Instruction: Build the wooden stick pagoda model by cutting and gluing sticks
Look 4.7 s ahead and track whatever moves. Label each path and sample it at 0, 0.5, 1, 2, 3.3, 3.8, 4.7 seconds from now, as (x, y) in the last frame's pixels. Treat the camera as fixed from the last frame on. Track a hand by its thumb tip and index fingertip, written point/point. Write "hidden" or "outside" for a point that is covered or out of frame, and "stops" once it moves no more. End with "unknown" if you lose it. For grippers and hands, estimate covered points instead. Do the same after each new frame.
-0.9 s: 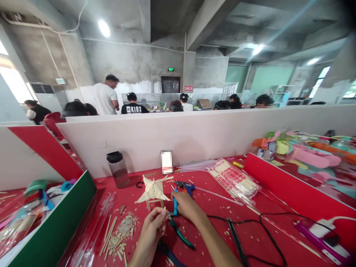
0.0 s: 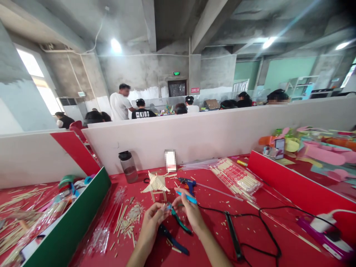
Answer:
blue marker pen: (188, 198) (183, 202) (181, 203) (188, 207) (214, 193) stops
green-handled cutting pliers: (177, 219) (177, 219) (177, 219) (177, 219) (177, 219) (175, 211) (175, 211)
short wooden stick piece: (167, 206) (165, 207) (167, 208) (162, 203) (160, 202) (157, 202) (163, 207)
left hand: (178, 204)/(176, 206) (176, 203)/(175, 206) (178, 204)/(179, 208) (174, 202)/(174, 206) (171, 200)/(171, 206) (170, 199)/(169, 205) (175, 204)/(174, 210)
right hand: (193, 189)/(186, 191) (188, 193)/(185, 200) (184, 196)/(180, 205) (198, 209)/(203, 214) (206, 182)/(208, 172) (185, 217)/(189, 200) (191, 209)/(186, 208)

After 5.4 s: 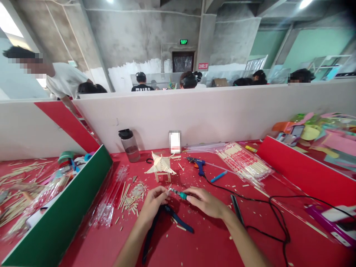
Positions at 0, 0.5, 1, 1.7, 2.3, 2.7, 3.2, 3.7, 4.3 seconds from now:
green-handled cutting pliers: (181, 195) (181, 197) (182, 198) (187, 189) (190, 181) (190, 182) (183, 187) (178, 185) (174, 187)
short wooden stick piece: (169, 191) (168, 193) (171, 195) (173, 190) (179, 183) (177, 184) hidden hidden hidden
left hand: (181, 190)/(180, 193) (180, 191)/(180, 194) (182, 193)/(184, 188) (181, 188)/(186, 186) (184, 182)/(187, 182) (184, 183)/(188, 181) (180, 183)/(182, 186) (173, 183)/(179, 184) (168, 186)/(174, 183)
right hand: (198, 194)/(192, 191) (197, 195)/(191, 193) (198, 197)/(192, 192) (200, 198)/(195, 182) (199, 193)/(195, 178) (200, 193)/(196, 183) (192, 195)/(194, 182) (188, 192)/(192, 180) (184, 193)/(187, 179)

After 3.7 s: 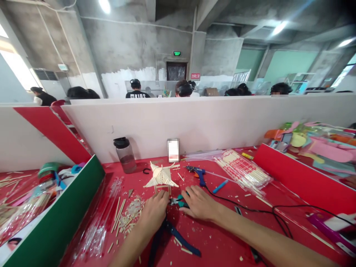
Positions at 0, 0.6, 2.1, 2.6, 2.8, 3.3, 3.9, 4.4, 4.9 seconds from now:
green-handled cutting pliers: (180, 201) (176, 203) (189, 198) stops
left hand: (173, 198)/(180, 198) (167, 202)/(174, 197) (187, 193)/(184, 197) (187, 194)/(190, 195) (185, 195)/(190, 197) (184, 196)/(189, 198) (185, 194)/(186, 200) (186, 199)/(188, 201) (188, 191)/(187, 198)
right hand: (191, 207)/(194, 193) (186, 208)/(188, 192) (184, 195)/(183, 196) (189, 195)/(190, 197) (188, 196)/(188, 197) (188, 196)/(189, 197) (186, 196)/(185, 198) (188, 196)/(189, 197) (189, 194)/(189, 197)

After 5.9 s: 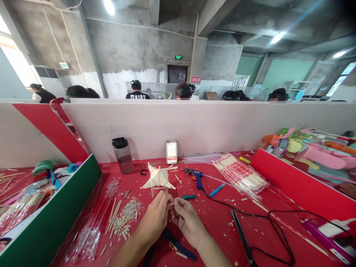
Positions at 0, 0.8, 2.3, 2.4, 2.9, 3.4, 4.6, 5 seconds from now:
left hand: (180, 200)/(183, 204) (183, 194)/(183, 200) (181, 199)/(182, 202) (181, 198)/(182, 202) (184, 195)/(185, 198) (182, 199)/(185, 204) (185, 195)/(185, 199) (184, 200)/(186, 202)

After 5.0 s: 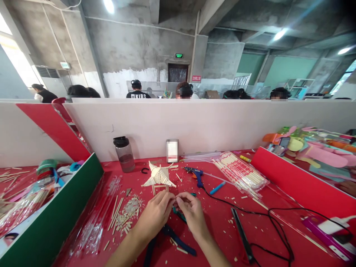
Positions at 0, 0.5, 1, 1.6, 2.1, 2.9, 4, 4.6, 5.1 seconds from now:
short wooden stick piece: (176, 197) (175, 198) (175, 199) (176, 197) (177, 198) (176, 198) (173, 186) stops
left hand: (184, 197)/(187, 200) (185, 200)/(186, 203) (183, 199)/(185, 203) (186, 196)/(186, 201) (186, 197)/(187, 198) (184, 198)/(186, 199) (180, 186)/(181, 187) stops
right hand: (189, 194)/(187, 197) (188, 196)/(186, 198) (187, 198)/(185, 199) (189, 194)/(187, 197) (190, 194)/(189, 197) (188, 194)/(187, 198) (183, 185)/(180, 179) stops

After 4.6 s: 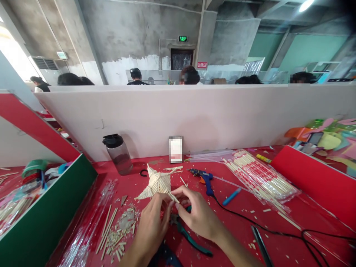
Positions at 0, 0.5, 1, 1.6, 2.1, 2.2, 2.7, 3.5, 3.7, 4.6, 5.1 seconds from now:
left hand: (181, 200)/(182, 199) (179, 202)/(185, 200) (179, 203)/(185, 201) (179, 201)/(181, 200) (179, 203)/(186, 201) (179, 203)/(184, 201) (174, 199)/(177, 198) (173, 194)/(177, 194) (174, 194)/(177, 194) (172, 195)/(178, 191) (172, 195)/(177, 188)
right hand: (187, 201)/(180, 194) (186, 200)/(180, 193) (186, 201)/(179, 194) (186, 201)/(180, 195) (186, 201)/(180, 195) (186, 201)/(180, 195) (190, 193)/(185, 190) (192, 186)/(189, 182) (192, 185)/(191, 181) (192, 187)/(194, 180) (193, 196)/(192, 185)

